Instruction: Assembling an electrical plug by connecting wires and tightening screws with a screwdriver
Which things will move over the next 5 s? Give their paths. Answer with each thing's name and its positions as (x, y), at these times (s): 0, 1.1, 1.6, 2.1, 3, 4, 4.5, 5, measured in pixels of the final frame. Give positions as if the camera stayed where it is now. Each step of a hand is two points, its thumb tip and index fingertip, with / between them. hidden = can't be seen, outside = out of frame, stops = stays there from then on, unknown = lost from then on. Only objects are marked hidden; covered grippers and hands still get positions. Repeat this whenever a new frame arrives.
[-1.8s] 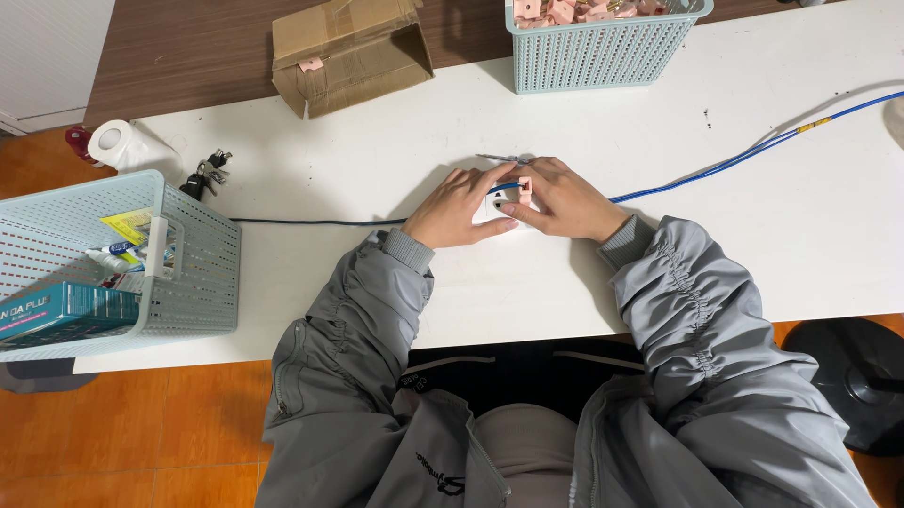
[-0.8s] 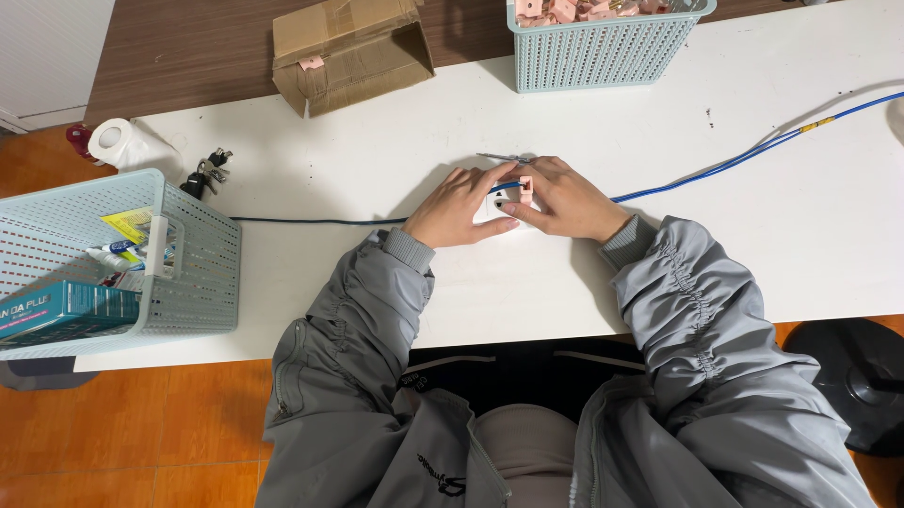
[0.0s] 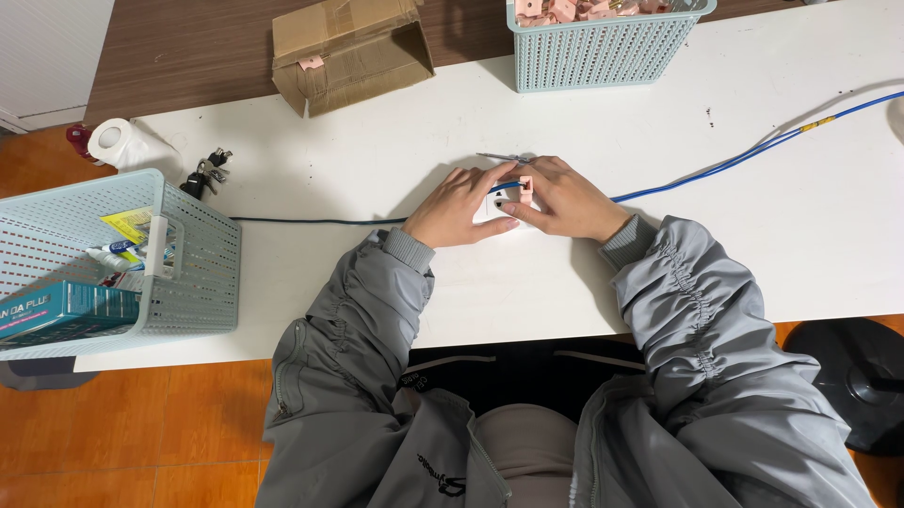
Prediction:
pink plug with blue cable: (525, 189) (527, 179) (528, 186) (502, 155) (457, 120) (464, 129) (506, 156) (511, 161)
white socket box with blue wires: (506, 203) (508, 204) (504, 208) (506, 201) (546, 113) stops
clear-handled screwdriver: (508, 157) (508, 157) (508, 157) (508, 157) (508, 157) (520, 168) (531, 143) (534, 145)
left hand: (514, 226)/(515, 164) (506, 225)/(495, 181) (504, 225)/(495, 174) (464, 167)/(463, 166) (418, 139)/(426, 142) (428, 143)/(434, 146) (461, 162)/(469, 163) (469, 165)/(466, 170)
right hand: (506, 210)/(508, 181) (513, 196)/(517, 182) (512, 197)/(514, 179) (506, 219)/(513, 144) (532, 140)/(541, 87) (516, 176)/(524, 160) (526, 150)/(502, 152) (503, 154)/(506, 164)

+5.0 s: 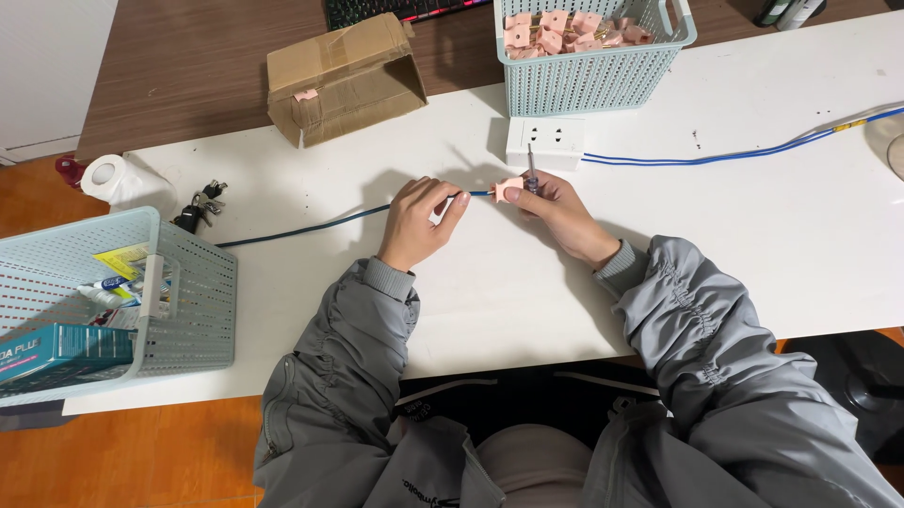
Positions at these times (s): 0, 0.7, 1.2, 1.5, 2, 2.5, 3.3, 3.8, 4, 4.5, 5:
pink plug with blue cable: (508, 189) (491, 210) (485, 210) (494, 215) (496, 219) stops
clear-handled screwdriver: (531, 175) (508, 214) (502, 199) (532, 176) (532, 179) (510, 194) (488, 207) (496, 204) stops
left hand: (466, 194)/(463, 198) (482, 214)/(486, 208) (492, 222)/(480, 201) (503, 227)/(492, 207) (504, 231)/(493, 212) (501, 227)/(486, 217) (503, 233)/(486, 220) stops
right hand: (501, 183)/(504, 192) (497, 223)/(504, 205) (507, 214)/(501, 194) (516, 190)/(520, 168) (536, 180)/(539, 143) (517, 196)/(514, 172) (486, 210)/(476, 196) (500, 204)/(486, 190) stops

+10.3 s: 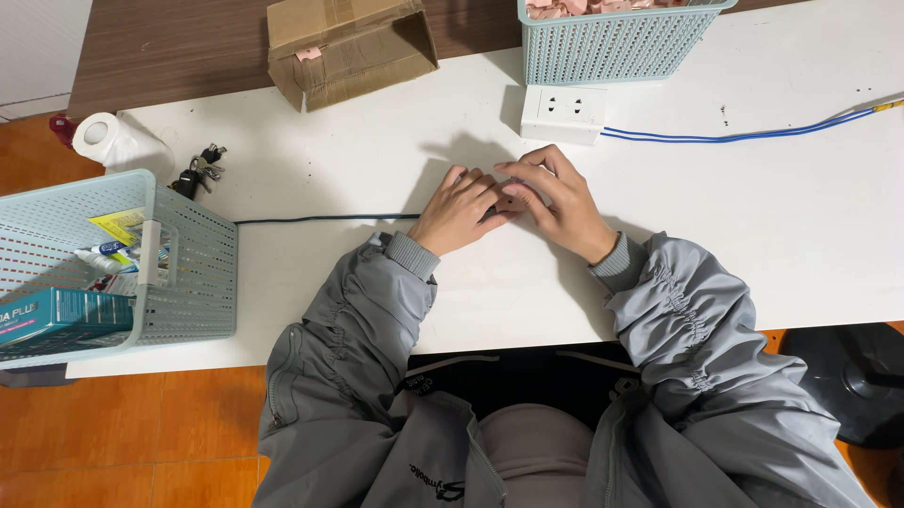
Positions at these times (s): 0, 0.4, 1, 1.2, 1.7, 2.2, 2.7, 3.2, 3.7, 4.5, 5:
pink plug with blue cable: (510, 202) (509, 201) (510, 200) (510, 201) (511, 201) (507, 192) (494, 179) (475, 162) (474, 163) (494, 188) (504, 207)
clear-handled screwdriver: (516, 182) (515, 180) (520, 175) (517, 180) (519, 174) (562, 146) (564, 188) (554, 209) (538, 205) (548, 193) (544, 206)
left hand: (512, 217)/(504, 193) (511, 217)/(502, 198) (511, 218)/(504, 196) (512, 219)/(502, 198) (510, 216)/(501, 199) (505, 194)/(505, 186) (487, 168)/(494, 157) (456, 148)/(468, 145) (460, 151)/(470, 144) (482, 171)/(492, 163) (501, 212)/(506, 187)
right hand: (508, 188)/(501, 167) (507, 187)/(502, 162) (513, 182)/(504, 151) (505, 190)/(501, 159) (515, 181)/(505, 156) (570, 150)/(548, 122) (534, 180)/(532, 172) (520, 212)/(509, 207) (510, 207)/(500, 198) (505, 204)/(507, 170) (510, 222)/(514, 196)

